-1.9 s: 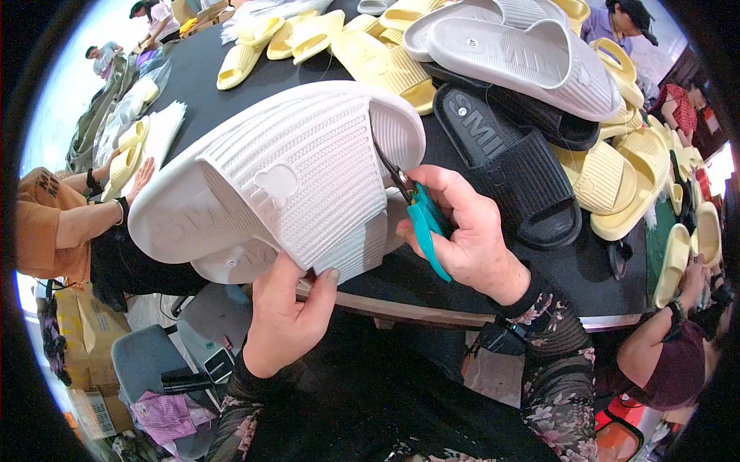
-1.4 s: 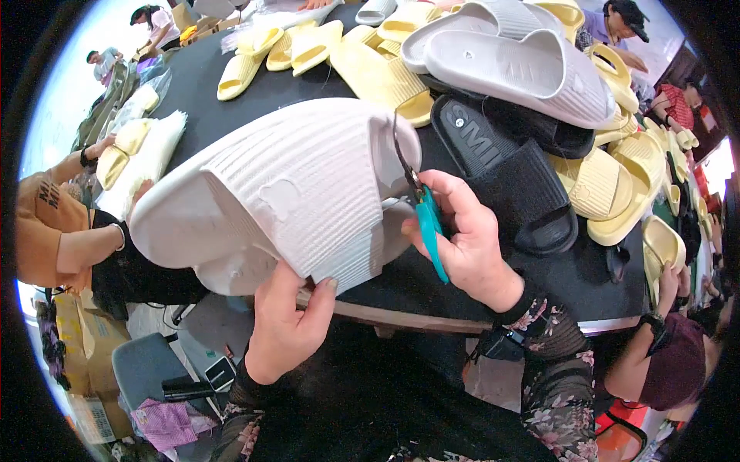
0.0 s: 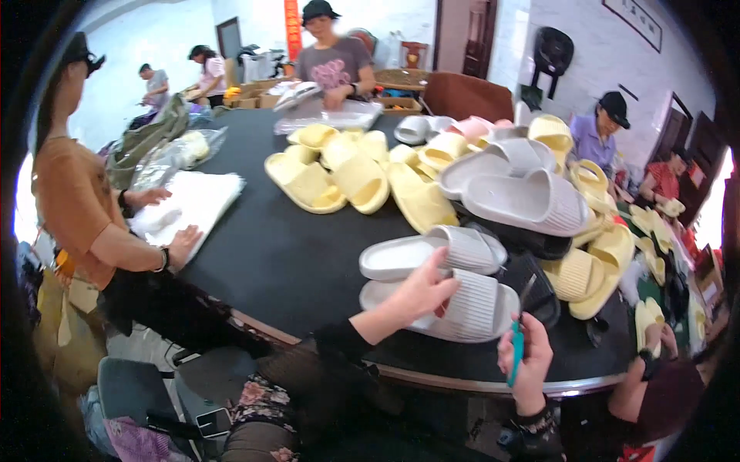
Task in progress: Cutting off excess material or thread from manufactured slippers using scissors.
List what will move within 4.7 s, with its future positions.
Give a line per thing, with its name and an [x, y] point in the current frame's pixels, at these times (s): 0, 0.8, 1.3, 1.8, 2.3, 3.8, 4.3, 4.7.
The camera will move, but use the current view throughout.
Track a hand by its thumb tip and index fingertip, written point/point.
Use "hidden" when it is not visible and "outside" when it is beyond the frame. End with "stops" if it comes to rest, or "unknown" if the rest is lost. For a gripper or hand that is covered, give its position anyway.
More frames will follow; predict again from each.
teal-handled scissors: [517, 330] [531, 339] [561, 325] [554, 326] [556, 325] [576, 317] [522, 290] [477, 271]
pair of light grey slippers: [437, 283] [439, 284] [459, 282] [484, 295] [507, 285] stops
pair of yellow slippers: [330, 177] [330, 177] [330, 177] [330, 177] [330, 177] [331, 178] [353, 193] [357, 207]
left hand: [458, 283]/[448, 255] [433, 311]/[437, 252] [472, 284]/[473, 273] [475, 287]/[478, 281] [499, 271]/[504, 264] [312, 157]/[304, 155] [342, 181]/[341, 175] [364, 200]/[365, 201]
right hand: [501, 341]/[517, 314] [520, 342]/[534, 316] [550, 328]/[565, 308] [541, 331]/[555, 318] [542, 329]/[558, 316] [559, 324]/[576, 301] [507, 296]/[519, 270] [466, 283]/[468, 259]

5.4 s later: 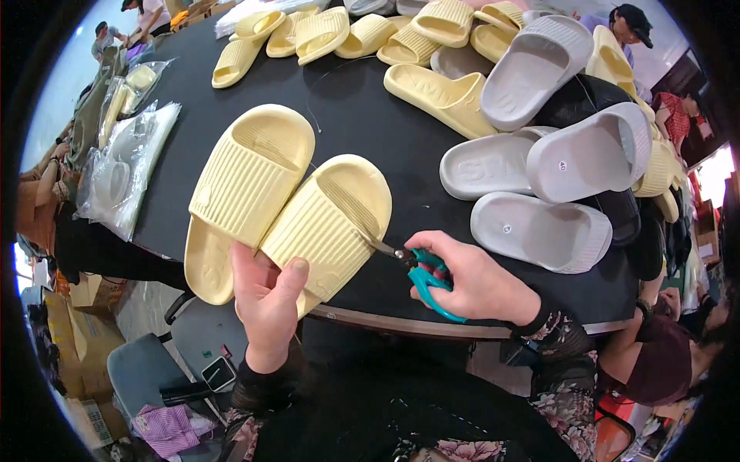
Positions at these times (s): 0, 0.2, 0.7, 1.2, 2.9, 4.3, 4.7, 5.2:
teal-handled scissors: [412, 261] [410, 260] [409, 262] [410, 258] [427, 244] [449, 235] [448, 234] [446, 201]
pair of yellow slippers: [283, 219] [294, 220] [304, 220] [306, 220] [328, 219] [336, 221] stops
left hand: [297, 260]/[261, 209] [298, 260]/[262, 214] [316, 269]/[279, 219] [323, 275]/[280, 221] [361, 305]/[338, 245] [373, 313]/[362, 267] [368, 310]/[357, 264] [321, 287]/[311, 223]
right hand: [418, 288]/[413, 248] [417, 286]/[413, 248] [417, 289]/[412, 250] [417, 283]/[415, 247] [426, 276]/[432, 225] [437, 268]/[450, 212] [437, 261]/[446, 213] [435, 221]/[439, 187]

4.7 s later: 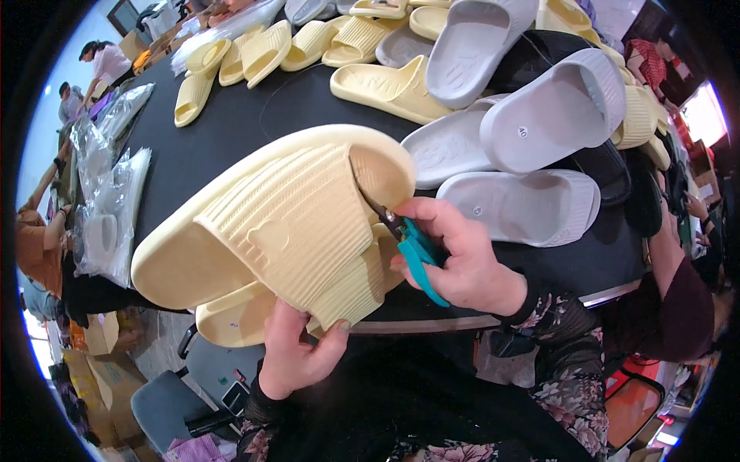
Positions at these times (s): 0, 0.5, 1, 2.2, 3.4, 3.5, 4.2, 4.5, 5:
teal-handled scissors: [404, 233] [401, 199] [427, 213] [395, 202] [406, 198] [405, 197] [411, 207] [408, 202] [414, 204]
pair of yellow slippers: [289, 237] [289, 240] [297, 181] [585, 62] [593, 204] stops
left hand: [339, 322]/[319, 279] [290, 306]/[269, 246] [293, 267]/[285, 192] [598, 113]/[598, 32] unknown
right hand: [397, 263]/[397, 212] [391, 221]/[393, 185] [405, 197]/[395, 184] [386, 196]/[375, 180] [398, 215]/[394, 194] [396, 214]/[393, 196] [401, 230]/[399, 202] [400, 225]/[398, 199] [405, 225]/[403, 197]

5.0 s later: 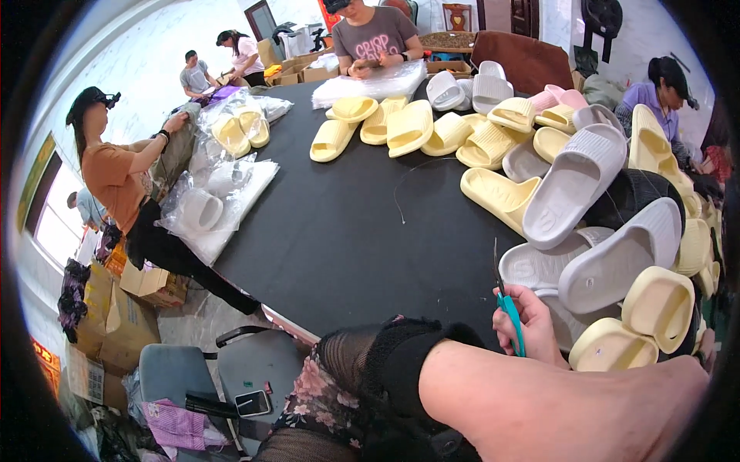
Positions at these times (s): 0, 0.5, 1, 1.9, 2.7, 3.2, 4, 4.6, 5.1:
teal-handled scissors: [505, 300] [496, 292] [503, 295] [502, 300] [493, 302] [485, 291] [491, 299] [507, 303] [467, 330]
pair of yellow slippers: [398, 124] [398, 124] [398, 124] [403, 147] [446, 275] [423, 248] [436, 308] [381, 316] [377, 315]
left hand: [616, 442]/[635, 425] [622, 377]/[643, 379] [415, 163]/[416, 143] [403, 207]/[420, 200] [413, 315]/[440, 280] [400, 254]/[426, 218] [428, 315]/[437, 295] [383, 327]/[384, 293] [378, 336]/[356, 297]
right hand: [494, 315]/[497, 293] [489, 299]/[492, 291] [494, 308]/[494, 286] [492, 315]/[493, 291] [482, 306]/[487, 282] [478, 303]/[483, 280] [479, 315]/[486, 285] [494, 324]/[502, 288] [461, 354]/[466, 318]

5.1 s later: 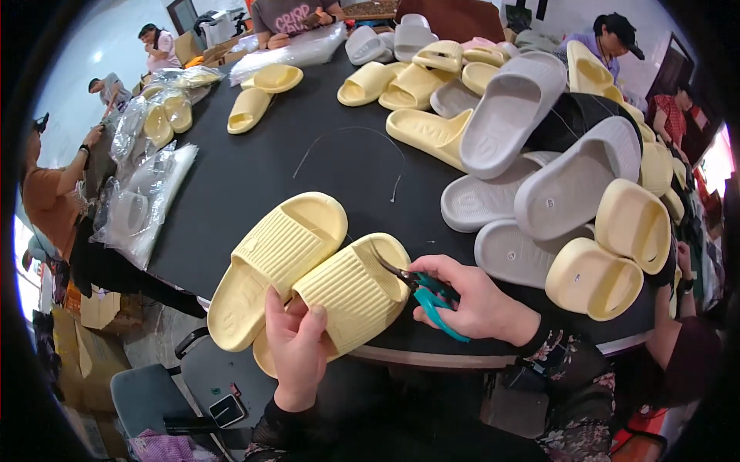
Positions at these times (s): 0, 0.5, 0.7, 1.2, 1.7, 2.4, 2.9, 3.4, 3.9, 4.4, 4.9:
teal-handled scissors: [419, 284] [420, 300] [421, 303] [417, 308] [420, 307] [423, 293] [426, 288] [430, 285] [445, 275] [449, 265] [456, 264]
pair of yellow slippers: [310, 283] [309, 283] [310, 283] [310, 283] [312, 280] [313, 273] [318, 268] [322, 261] [323, 254] [326, 255] [331, 255]
left hand: [318, 308]/[286, 269] [305, 320]/[268, 281] [304, 321]/[267, 283] [303, 326]/[270, 285] [312, 331]/[272, 285] [338, 338]/[276, 285] [352, 347]/[292, 289] [361, 351]/[307, 291] [371, 353]/[365, 319] [373, 349]/[369, 320] [378, 353]/[366, 316]
right hand: [418, 313]/[415, 270] [427, 320]/[419, 284] [430, 326]/[422, 288] [427, 327]/[421, 295] [430, 329]/[423, 294] [434, 313]/[435, 274] [437, 313]/[439, 272] [438, 312]/[442, 269] [449, 306]/[456, 258] [451, 298]/[464, 244] [455, 302]/[466, 244]

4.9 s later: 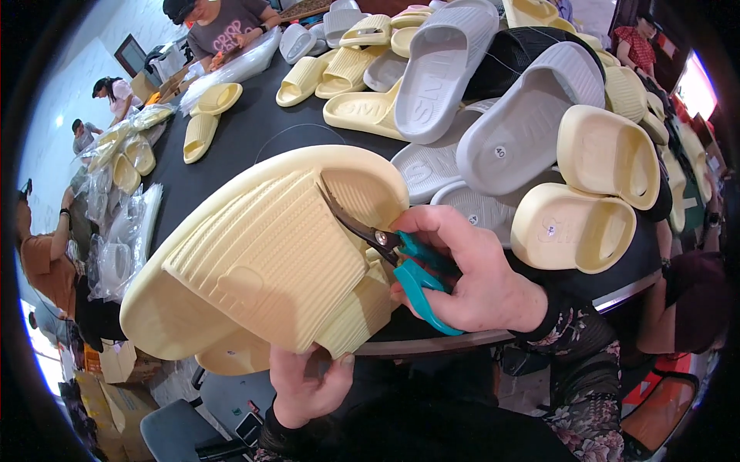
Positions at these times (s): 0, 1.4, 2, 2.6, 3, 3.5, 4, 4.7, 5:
teal-handled scissors: [394, 247] [403, 215] [406, 201] [413, 191] [412, 191] [410, 194] [401, 208] [395, 221] [396, 223]
pair of yellow slippers: [272, 263] [273, 269] [272, 280] [275, 277] [275, 274] [274, 274] [269, 276] stops
left hand: [343, 354]/[318, 318] [331, 349]/[314, 317] [350, 355]/[330, 332] [359, 357]/[335, 326] [353, 354]/[337, 328] [348, 355]/[326, 329] [333, 349]/[282, 310] [320, 341]/[264, 297] [325, 343]/[278, 296]
right hand: [404, 288]/[399, 223] [416, 247]/[417, 192] [428, 236]/[422, 178] [433, 231]/[435, 166] [432, 231]/[434, 167] [428, 232]/[430, 172] [423, 239]/[420, 186] [421, 245]/[413, 200] [428, 237]/[416, 204]

